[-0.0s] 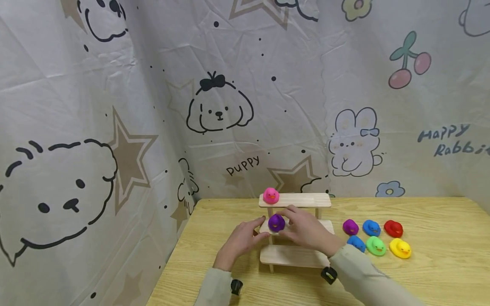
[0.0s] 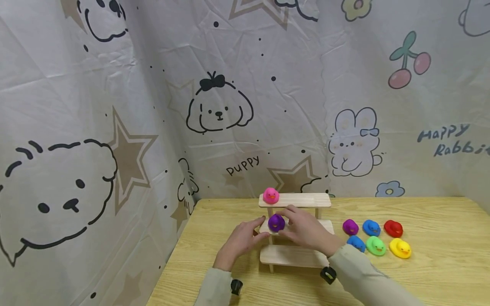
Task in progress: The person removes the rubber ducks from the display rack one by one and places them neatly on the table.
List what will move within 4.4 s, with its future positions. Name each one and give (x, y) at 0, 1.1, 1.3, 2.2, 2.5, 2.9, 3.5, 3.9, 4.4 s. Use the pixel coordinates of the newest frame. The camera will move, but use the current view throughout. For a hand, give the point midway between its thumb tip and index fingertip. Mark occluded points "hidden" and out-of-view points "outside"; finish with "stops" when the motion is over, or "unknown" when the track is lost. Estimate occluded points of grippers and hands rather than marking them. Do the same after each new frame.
purple rubber duck: (276, 224) (277, 223) (278, 223) (316, 230) (330, 232) (356, 239) (376, 249) (386, 256) (388, 265)
right hand: (275, 222) (273, 222) (275, 222) (313, 228) (327, 231) (353, 237) (370, 247) (378, 255) (380, 264)

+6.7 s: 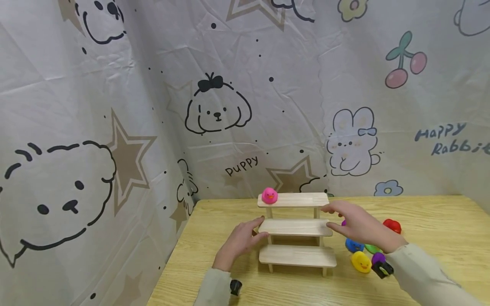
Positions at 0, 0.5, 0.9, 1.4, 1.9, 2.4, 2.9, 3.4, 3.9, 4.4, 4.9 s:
pink rubber duck: (269, 196) (269, 196) (269, 196) (269, 196) (269, 196) (274, 197) (293, 201) (316, 207) (342, 216) (365, 230) (389, 245)
right hand: (321, 217) (298, 206) (284, 200) (271, 197) (267, 195) (270, 197) (288, 201) (312, 208) (337, 217) (359, 230) (381, 244)

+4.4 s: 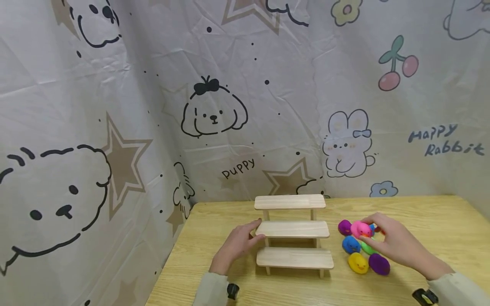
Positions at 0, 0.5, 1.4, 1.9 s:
pink rubber duck: (361, 230) (385, 246) (405, 268) (405, 270)
right hand: (355, 230) (377, 244) (396, 264) (396, 268)

